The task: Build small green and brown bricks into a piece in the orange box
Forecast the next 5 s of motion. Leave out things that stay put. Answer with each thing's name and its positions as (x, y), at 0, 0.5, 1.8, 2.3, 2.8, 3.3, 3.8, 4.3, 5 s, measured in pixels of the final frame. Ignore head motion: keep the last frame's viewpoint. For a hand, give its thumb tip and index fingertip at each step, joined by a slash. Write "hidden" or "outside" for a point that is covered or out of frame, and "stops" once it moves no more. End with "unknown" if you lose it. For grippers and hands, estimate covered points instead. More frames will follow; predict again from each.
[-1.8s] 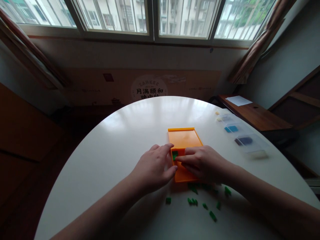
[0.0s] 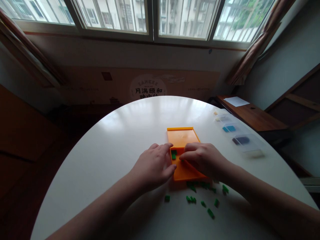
small green brick: (182, 161) (179, 158) (176, 158) (176, 158) hidden hidden hidden hidden hidden
small green brick: (211, 213) (211, 213) (211, 213) (211, 213) (211, 213) (211, 213) hidden hidden (199, 163)
left hand: (174, 165)/(174, 147) (174, 165)/(174, 147) (174, 162)/(172, 149) (168, 196)/(159, 195) (168, 195)/(158, 193) (168, 193)/(157, 192) (167, 193)/(157, 192) (167, 192)/(157, 192) (165, 177)/(162, 182)
right hand: (186, 159)/(181, 161) (185, 159)/(180, 161) (189, 153)/(182, 152) unknown

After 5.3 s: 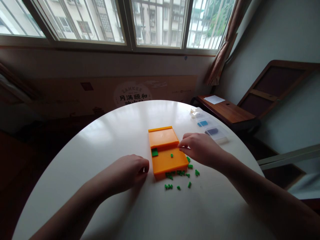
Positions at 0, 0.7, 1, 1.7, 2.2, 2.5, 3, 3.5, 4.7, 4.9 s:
small green brick: hidden hidden (144, 163) (143, 162) (156, 159) (159, 159) (160, 162) stops
small green brick: (171, 155) (171, 155) (171, 155) (171, 155) (171, 155) (171, 155) (171, 155) (171, 155) (158, 151) (158, 150)
small green brick: hidden (189, 162) (189, 161) (185, 155) (167, 154) (167, 155) hidden hidden hidden hidden
left hand: (144, 173)/(144, 178) (143, 165)/(144, 168) (141, 166)/(145, 170) (140, 164)/(144, 166) (155, 161)/(157, 159) (157, 161)/(160, 160) (156, 162)/(159, 160) (151, 157)/(149, 160) (153, 161)/(152, 160) (153, 161)/(152, 160)
right hand: (183, 149)/(180, 151) (194, 163)/(196, 164) (194, 164)/(195, 166) (188, 156)/(188, 159) (169, 154)/(167, 154) (168, 156)/(167, 157) (168, 156)/(167, 157) (170, 156)/(165, 156) (168, 153)/(160, 151) (167, 153)/(160, 152)

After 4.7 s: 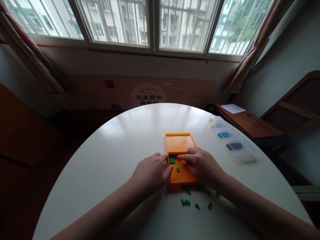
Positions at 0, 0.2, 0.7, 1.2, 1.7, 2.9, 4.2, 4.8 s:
small green brick: hidden hidden hidden (190, 165) (180, 161) (175, 159) stops
right hand: (186, 161)/(177, 158) (185, 161)/(177, 158) (185, 160)/(177, 157) (194, 161)/(190, 160) (183, 161)/(180, 161) (180, 162)/(176, 161) (183, 161)/(178, 160) (198, 155)/(193, 154)

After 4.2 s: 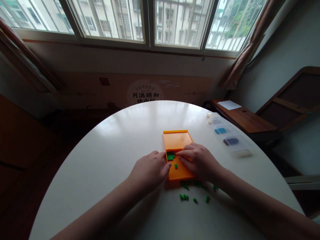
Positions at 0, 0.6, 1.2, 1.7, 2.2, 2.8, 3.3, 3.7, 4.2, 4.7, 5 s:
small green brick: hidden hidden hidden hidden hidden (205, 186) (200, 184) (192, 167) (181, 159) (177, 160) (176, 159)
left hand: (169, 164)/(168, 162) (170, 162)/(168, 160) (172, 161)/(168, 155) (170, 159)/(166, 152) (175, 175)/(176, 177) (173, 167)/(174, 169) (172, 167)/(173, 169) (170, 161)/(166, 164) (170, 166)/(162, 170) stops
right hand: (181, 158)/(176, 158) (195, 152)/(191, 151) (193, 163)/(182, 164) (211, 169)/(204, 173) (213, 182)/(217, 193) (210, 181)/(213, 191) (208, 185)/(212, 193) (197, 169)/(196, 173) (185, 159)/(181, 159) (183, 162)/(178, 163) (182, 162)/(177, 162)

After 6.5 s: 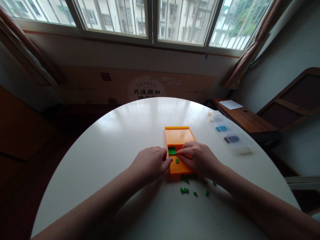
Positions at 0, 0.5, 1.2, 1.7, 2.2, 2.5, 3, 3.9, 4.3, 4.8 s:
small green brick: (177, 161) (177, 161) (177, 161) (177, 161) (177, 160) (181, 156) (177, 150) (176, 149) (176, 148) hidden
left hand: (171, 160)/(163, 164) (170, 160)/(163, 164) (170, 160)/(163, 164) (175, 176)/(171, 180) (170, 161)/(165, 164) (170, 162)/(162, 164) (171, 161)/(162, 167) (170, 160)/(162, 166) (171, 160)/(162, 166) (172, 158)/(162, 164)
right hand: (180, 156)/(177, 156) (180, 153)/(176, 153) (182, 151)/(177, 151) (202, 169)/(198, 174) (188, 163)/(178, 165) (189, 156)/(181, 157) (189, 151)/(179, 149) (185, 151)/(178, 149) (197, 145)/(189, 142) (214, 159)/(210, 160)

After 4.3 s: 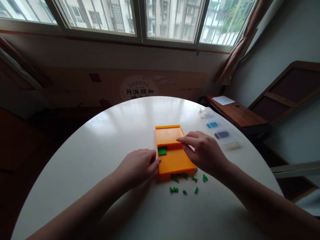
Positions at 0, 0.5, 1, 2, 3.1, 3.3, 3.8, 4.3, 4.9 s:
tiny green brick: hidden (197, 160) (196, 160) (197, 161) (189, 149) stops
left hand: (160, 161)/(152, 168) (161, 159)/(151, 166) (159, 159)/(149, 170) (158, 163)/(148, 175) stops
right hand: (185, 145)/(178, 142) (203, 157)/(200, 159) (197, 157)/(197, 157) (201, 159)/(195, 162) (194, 147)/(188, 147) (195, 150)/(189, 149) (196, 151)/(190, 151) (200, 155)/(195, 157) (212, 168)/(211, 169)

